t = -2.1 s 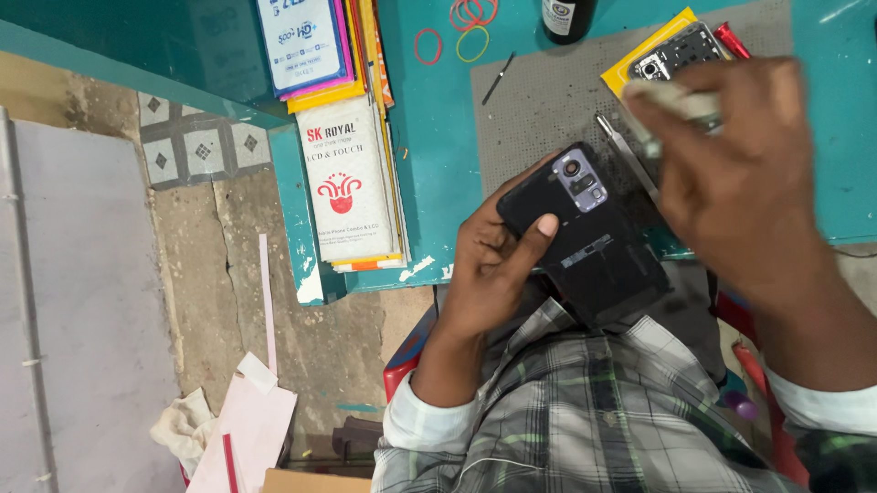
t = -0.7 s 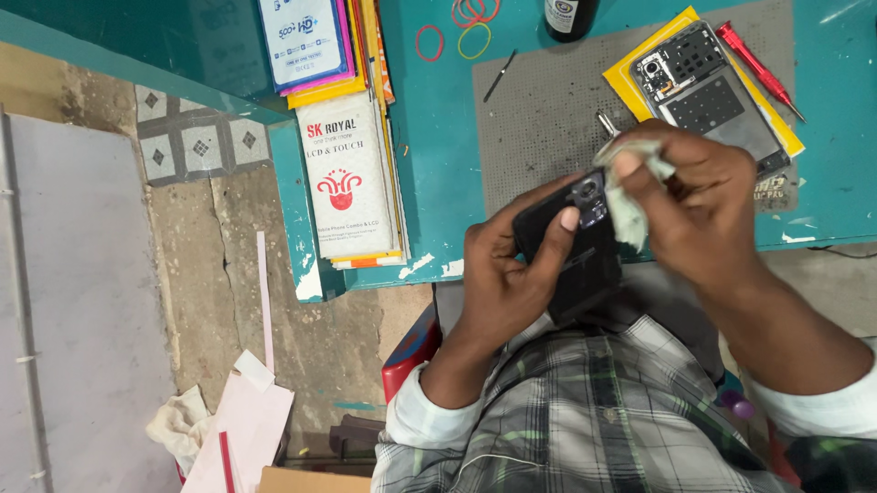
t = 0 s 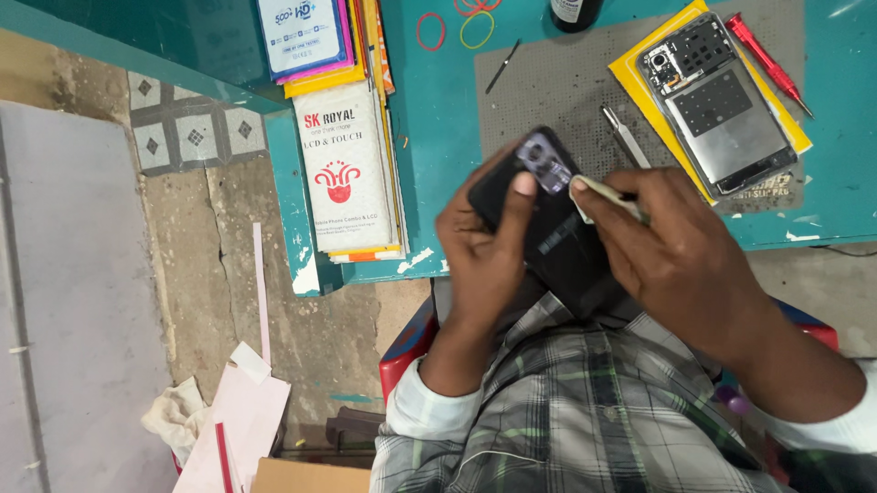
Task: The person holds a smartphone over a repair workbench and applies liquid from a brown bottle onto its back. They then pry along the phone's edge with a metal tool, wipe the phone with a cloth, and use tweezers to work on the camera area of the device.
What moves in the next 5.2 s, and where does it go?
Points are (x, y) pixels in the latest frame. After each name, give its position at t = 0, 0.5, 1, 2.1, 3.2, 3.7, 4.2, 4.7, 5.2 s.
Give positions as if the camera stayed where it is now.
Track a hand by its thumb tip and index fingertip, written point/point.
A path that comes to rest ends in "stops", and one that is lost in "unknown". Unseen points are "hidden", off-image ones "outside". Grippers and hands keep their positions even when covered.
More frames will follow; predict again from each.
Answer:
black phone back cover: (548, 223) (560, 185) (575, 184) (608, 168) (570, 174) (487, 181) (486, 201) (488, 186) (511, 207)
stained pale wiping cloth: (607, 200) (634, 255) (640, 254) (661, 256) (623, 272) (635, 239) (570, 271) (663, 245) (541, 275)
left hand: (524, 179)/(521, 146) (498, 151)/(488, 121) (485, 123)/(487, 112) (530, 158)/(529, 175) (537, 184)/(561, 138) (413, 224)/(494, 129) (446, 274)/(487, 145) (418, 196)/(478, 120) (428, 249)/(562, 191)
right hand: (601, 234)/(581, 192) (638, 206)/(628, 203) (633, 213)/(635, 203) (667, 208)/(673, 209) (635, 216)/(624, 213) (631, 242)/(629, 221) (570, 290)/(551, 264) (657, 244)/(673, 216) (558, 286)/(539, 259)

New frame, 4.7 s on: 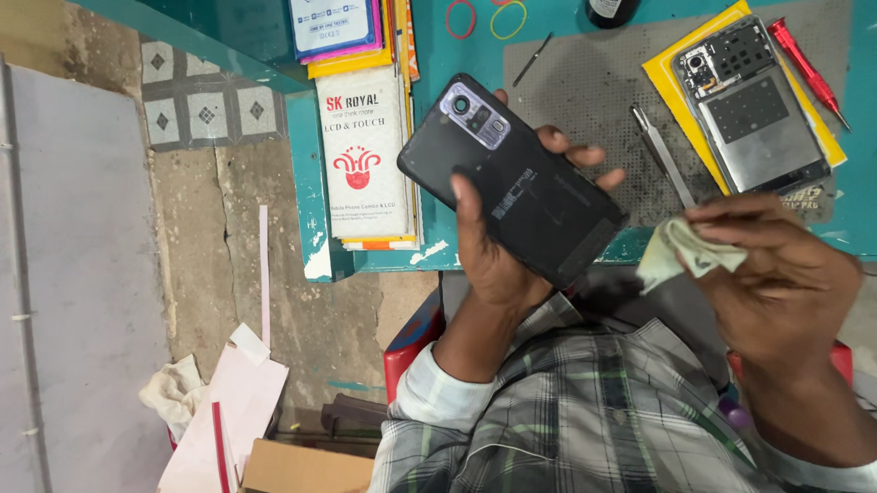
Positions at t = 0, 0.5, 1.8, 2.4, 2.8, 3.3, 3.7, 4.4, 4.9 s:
black phone back cover: (511, 182) (534, 204) (532, 202) (621, 239) (547, 234) (535, 203) (556, 192) (567, 143) (567, 143)
stained pale wiping cloth: (685, 252) (563, 276) (874, 70) outside outside outside outside (649, 191) (642, 208)
left hand: (438, 188)/(503, 113) (445, 243)/(586, 191) (537, 215)/(543, 172) (598, 257)/(600, 199) (557, 223)/(547, 160) (555, 220)/(562, 194) (574, 212)/(543, 163) (625, 193)/(624, 171) (607, 208)/(616, 191)
right hand: (676, 251)/(696, 224) (573, 288)/(558, 259) outside/(867, 48) (672, 203)/(714, 126) (625, 220)/(660, 172) (652, 166)/(663, 144) (867, 98)/outside (684, 182)/(693, 144) (666, 242)/(659, 196)

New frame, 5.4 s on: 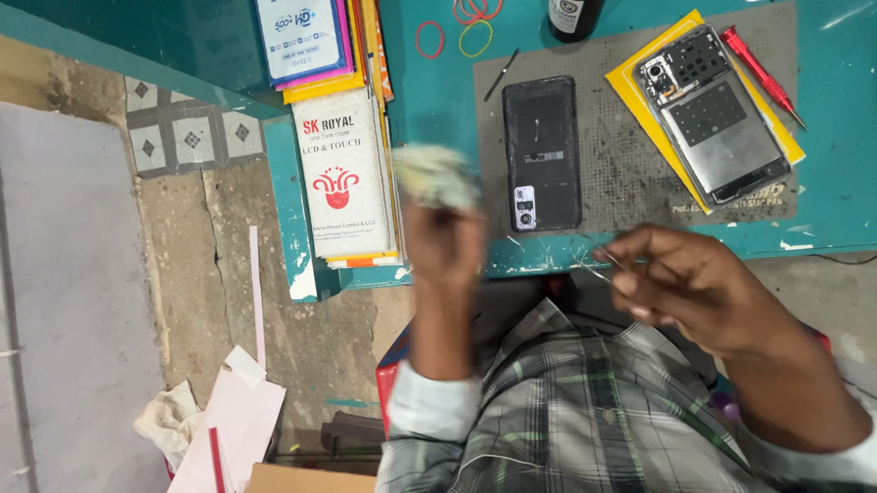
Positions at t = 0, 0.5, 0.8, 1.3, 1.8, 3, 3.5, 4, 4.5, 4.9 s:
black phone back cover: (541, 153) (541, 153) (541, 153) (541, 153) (543, 154) (579, 200) (539, 212) (551, 231) (569, 246) (577, 258)
stained pale wiping cloth: (436, 178) (598, 256) (574, 246) (417, 153) (420, 130) stops
slim silver metal tool: (603, 275) (605, 277) (612, 275) (625, 272) (642, 280) (715, 248) (728, 239) (775, 229) (796, 229) (757, 254)
left hand: (443, 190)/(459, 174) (581, 251)/(586, 238) (560, 236)/(566, 225) (410, 162)/(400, 148) (559, 183)/(504, 162) (517, 196)/(513, 166) (548, 204)/(513, 157) (564, 216)/(568, 172) (588, 238)/(599, 193) (598, 254)/(615, 221)
right hand: (631, 275)/(610, 254) (624, 288)/(599, 285) (603, 274)/(581, 278) (639, 275)/(616, 270) (656, 262)/(645, 244) (667, 230)/(721, 228) (744, 222)/(735, 203) (793, 229)/(834, 185) (840, 245)/(797, 205) (715, 235)/(682, 211)

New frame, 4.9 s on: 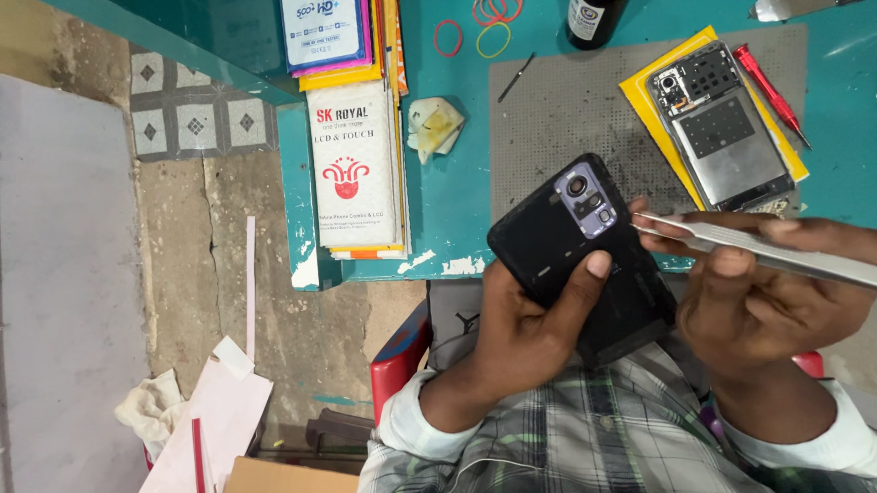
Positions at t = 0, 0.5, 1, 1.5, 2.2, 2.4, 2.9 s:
slim silver metal tool: (774, 255) (767, 269) (766, 259) (761, 252) (761, 240) (763, 264) (788, 243)
left hand: (604, 258)/(622, 228) (607, 262)/(620, 242) (606, 256)/(620, 238) (604, 249)/(616, 236) (603, 246)/(612, 229) (600, 248)/(611, 235) (598, 245)/(612, 205)
right hand: (720, 246)/(687, 222) (705, 233)/(678, 217) (697, 231)/(696, 213) (696, 226)/(727, 215) (702, 223)/(706, 207) (681, 228)/(736, 219) (755, 226)/(772, 214)

